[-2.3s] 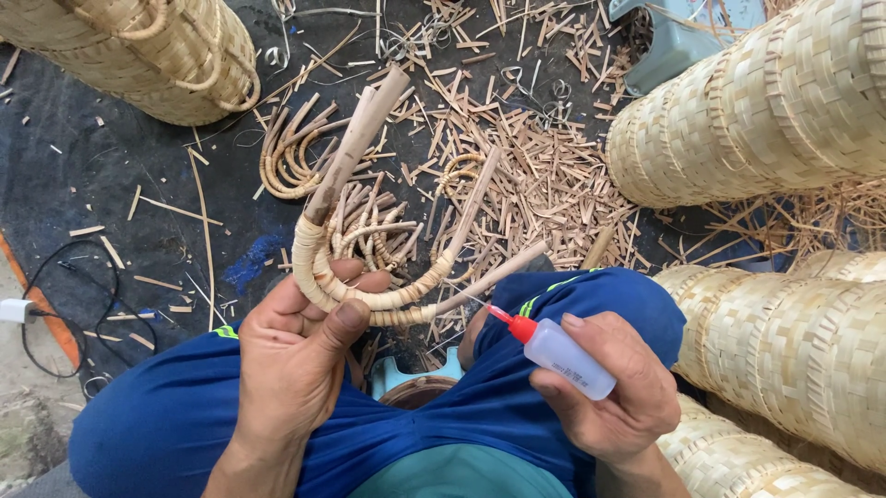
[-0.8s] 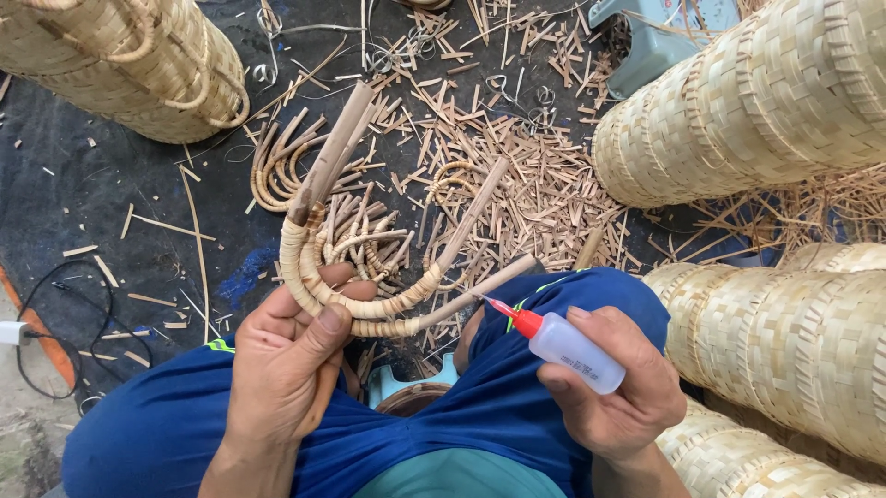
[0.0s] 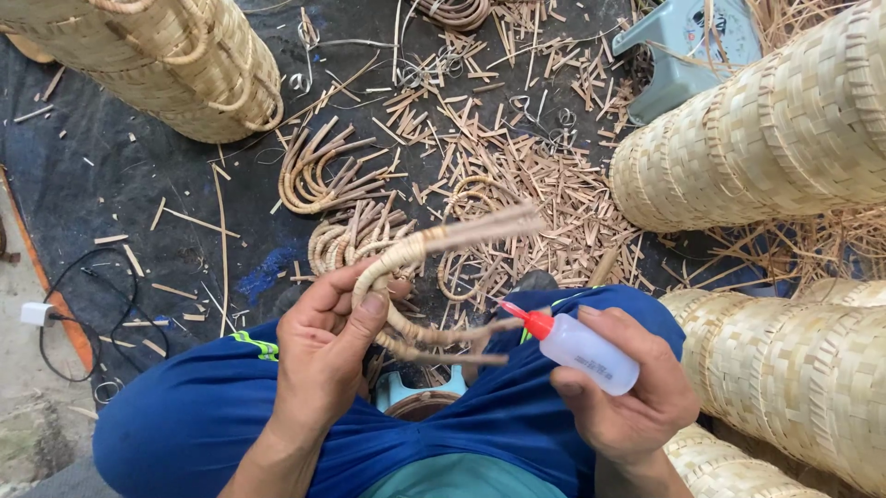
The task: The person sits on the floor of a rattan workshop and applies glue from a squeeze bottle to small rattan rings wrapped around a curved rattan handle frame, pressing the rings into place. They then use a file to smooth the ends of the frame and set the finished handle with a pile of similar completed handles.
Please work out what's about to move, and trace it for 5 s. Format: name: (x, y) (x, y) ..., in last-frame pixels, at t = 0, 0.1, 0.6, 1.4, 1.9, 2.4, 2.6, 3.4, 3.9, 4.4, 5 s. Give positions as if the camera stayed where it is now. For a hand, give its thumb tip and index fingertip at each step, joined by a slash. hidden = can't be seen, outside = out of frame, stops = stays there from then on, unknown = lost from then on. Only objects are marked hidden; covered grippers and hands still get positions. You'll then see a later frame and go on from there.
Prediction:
glue squeeze bottle with red cap: (584, 350) (591, 351) (598, 346) (568, 335) (567, 338) (596, 330) (662, 312) (713, 249) (693, 253) (680, 241) (738, 290)
pair of pale wrapped rattan handles: (377, 281) (377, 281) (389, 284) (390, 300) (388, 300) (363, 276) (275, 186) (274, 195) stops
pair of golden wrapped rattan handles: (464, 185) (464, 185) (464, 185) (464, 185) (464, 185) (464, 185) (464, 185) (464, 185) (462, 181) (448, 189) (349, 169)
left hand: (377, 298)/(380, 262) (379, 296)/(383, 263) (392, 302)/(387, 259) (397, 318)/(391, 272) (395, 316)/(392, 272) (373, 292)/(366, 246) (275, 197)/(272, 171) (354, 140)/(352, 130) (447, 176)/(452, 163) (442, 175)/(442, 172) (355, 152)/(351, 139)
right hand: (554, 374)/(599, 314) (568, 378)/(605, 314) (586, 368)/(606, 317) (547, 351)/(587, 307) (543, 356)/(582, 310) (569, 345)/(600, 308) (656, 333)/(666, 292) (705, 271)/(692, 260) (697, 268)/(689, 260) (689, 251)/(678, 246) (749, 325)/(717, 288)

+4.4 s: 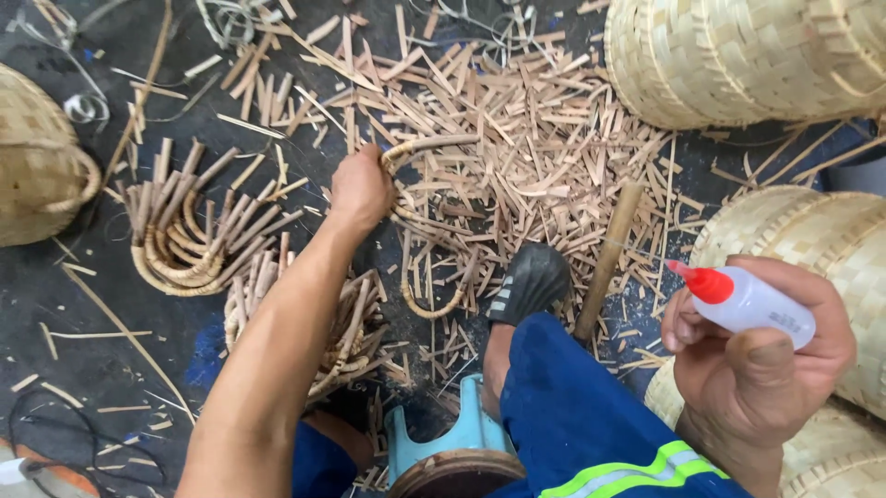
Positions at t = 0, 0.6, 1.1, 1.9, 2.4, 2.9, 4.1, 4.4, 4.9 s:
glue squeeze bottle with red cap: (748, 304) (874, 390) outside outside outside outside outside outside outside
pair of golden wrapped rattan handles: (395, 173) (207, 296) outside outside outside outside outside outside outside
left hand: (376, 167)/(375, 160) (167, 322)/(161, 288) outside outside outside outside outside outside outside
right hand: (772, 356)/(743, 291) outside/(825, 366) outside outside outside outside outside outside outside

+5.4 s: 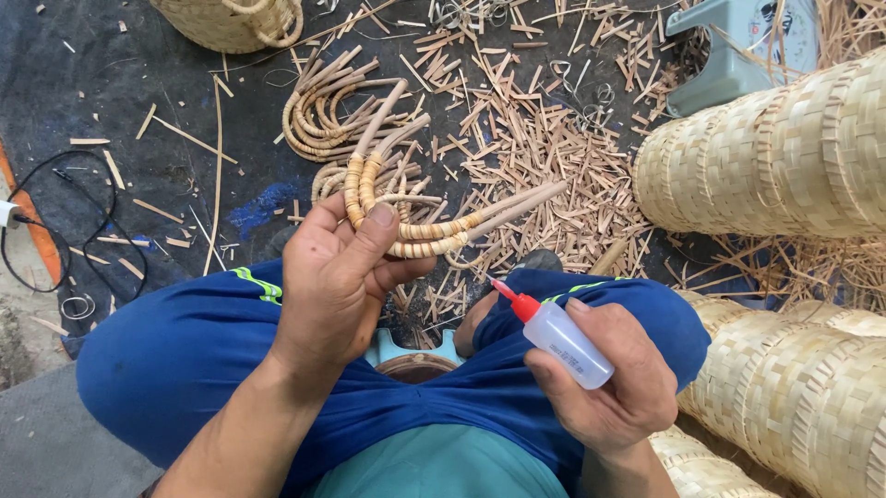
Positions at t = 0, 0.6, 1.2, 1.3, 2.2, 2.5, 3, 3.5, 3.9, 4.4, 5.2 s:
glue squeeze bottle with red cap: (565, 343) (562, 344) (601, 343) (598, 341) (590, 340) (625, 337) (613, 336) (614, 340) (613, 339) (637, 345) (619, 321)
pair of golden wrapped rattan handles: (377, 225) (374, 226) (375, 225) (376, 223) (379, 227) (383, 229) (385, 232) (386, 233) (390, 234) (430, 256) (440, 260)
left hand: (382, 205)/(397, 181) (382, 207)/(389, 182) (382, 207)/(389, 183) (385, 207)/(392, 183) (390, 214)/(394, 184) (406, 224)/(395, 177) (407, 226)/(391, 166) (409, 229)/(393, 170) (413, 230)/(395, 169) (440, 260)/(425, 205) (453, 279)/(444, 225)
right hand: (528, 349)/(579, 305) (527, 351)/(577, 310) (577, 351)/(621, 310) (571, 351)/(618, 310) (562, 352)/(607, 308) (598, 346)/(646, 306) (585, 342)/(629, 304) (584, 343)/(632, 306) (581, 348)/(628, 309) (611, 354)/(659, 311) (590, 330)/(637, 288)

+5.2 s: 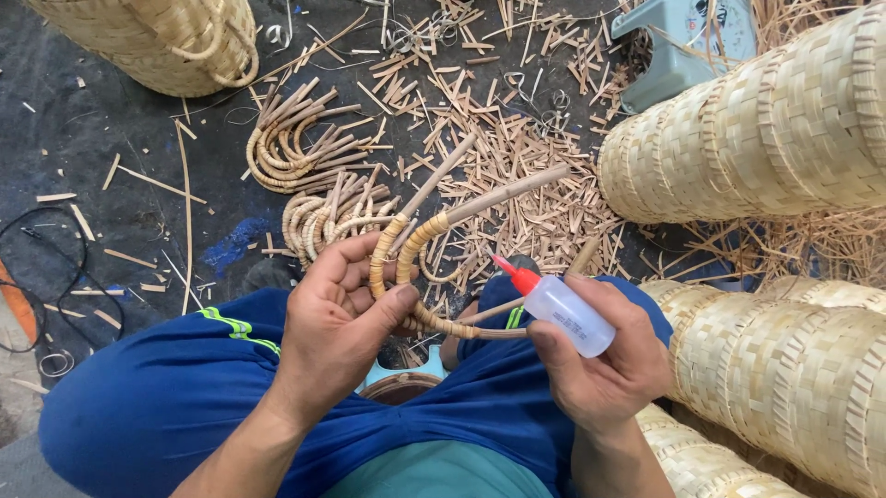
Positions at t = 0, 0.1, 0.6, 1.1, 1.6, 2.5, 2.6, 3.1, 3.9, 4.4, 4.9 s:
glue squeeze bottle with red cap: (565, 313) (563, 311) (562, 313) (537, 321) (530, 319) (535, 320) (532, 320) (572, 313) (694, 285) (721, 318) (701, 292)
pair of golden wrapped rattan handles: (396, 274) (396, 274) (396, 274) (393, 275) (391, 275) (390, 276) (390, 276) (353, 237) (271, 123) stops
single U-shaped wrapped rattan handle: (433, 278) (433, 278) (433, 278) (433, 278) (433, 278) (433, 278) (433, 278) (433, 278) (433, 278) (421, 239) (460, 222)
left hand: (406, 291)/(394, 239) (407, 290)/(394, 238) (405, 291)/(393, 239) (409, 294)/(397, 240) (407, 295)/(397, 245) (407, 296)/(397, 245) (406, 297)/(397, 246) (364, 249)/(344, 204) (285, 100)/(278, 83) (431, 239)/(408, 254) (448, 231)/(437, 223)
right hand: (538, 324)/(579, 279) (538, 321)/(579, 279) (538, 324)/(579, 282) (507, 334)/(552, 288) (499, 328)/(544, 285) (504, 329)/(552, 286) (503, 333)/(548, 284) (546, 324)/(588, 286) (697, 299)/(703, 279) (724, 333)/(713, 313) (710, 319)/(715, 280)

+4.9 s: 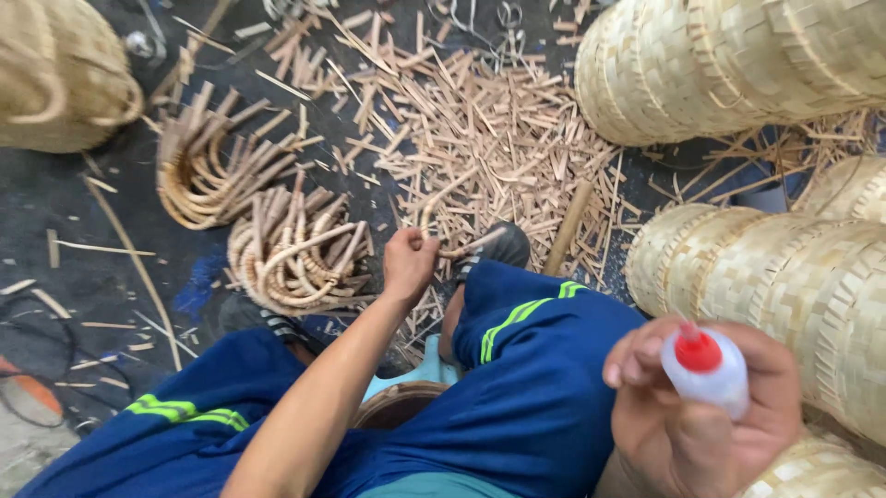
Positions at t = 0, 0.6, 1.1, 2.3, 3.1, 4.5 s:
glue squeeze bottle with red cap: (703, 368) (759, 395) (563, 444) (519, 470) (519, 463) (543, 458)
single U-shaped wrapped rattan handle: (431, 238) (244, 344) (157, 435) (168, 448) (170, 442) (203, 442)
left hand: (430, 240)/(417, 232) (261, 312)/(263, 295) (225, 360)/(220, 325) (245, 376)/(239, 338) (243, 375)/(238, 333) (264, 374)/(260, 332)
right hand: (712, 429)/(728, 335) (771, 461)/(753, 377) (536, 484)/(574, 383) outside/(535, 409) (480, 495)/(536, 403) outside/(561, 398)

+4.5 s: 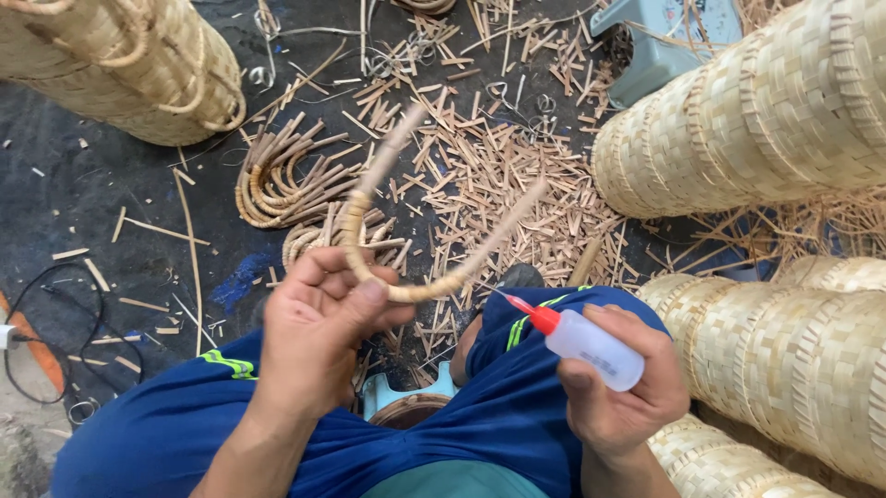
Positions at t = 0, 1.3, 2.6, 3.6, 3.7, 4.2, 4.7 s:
glue squeeze bottle with red cap: (590, 349) (571, 326) (572, 327) (573, 326) (576, 328) (684, 304) (713, 341)
single U-shaped wrapped rattan handle: (374, 282) (419, 310) (417, 312) (404, 303) (402, 303) (408, 307) (180, 241)
left hand: (374, 281)/(370, 254) (417, 318)/(419, 285) (416, 320)/(418, 287) (399, 298)/(405, 272) (395, 296)/(404, 274) (394, 295)/(413, 273) (189, 276)/(192, 248)
right hand: (572, 369)/(601, 315) (547, 340)/(583, 298) (550, 342)/(585, 299) (552, 349)/(582, 299) (562, 352)/(584, 305) (710, 347)/(671, 308) (688, 333)/(722, 325)

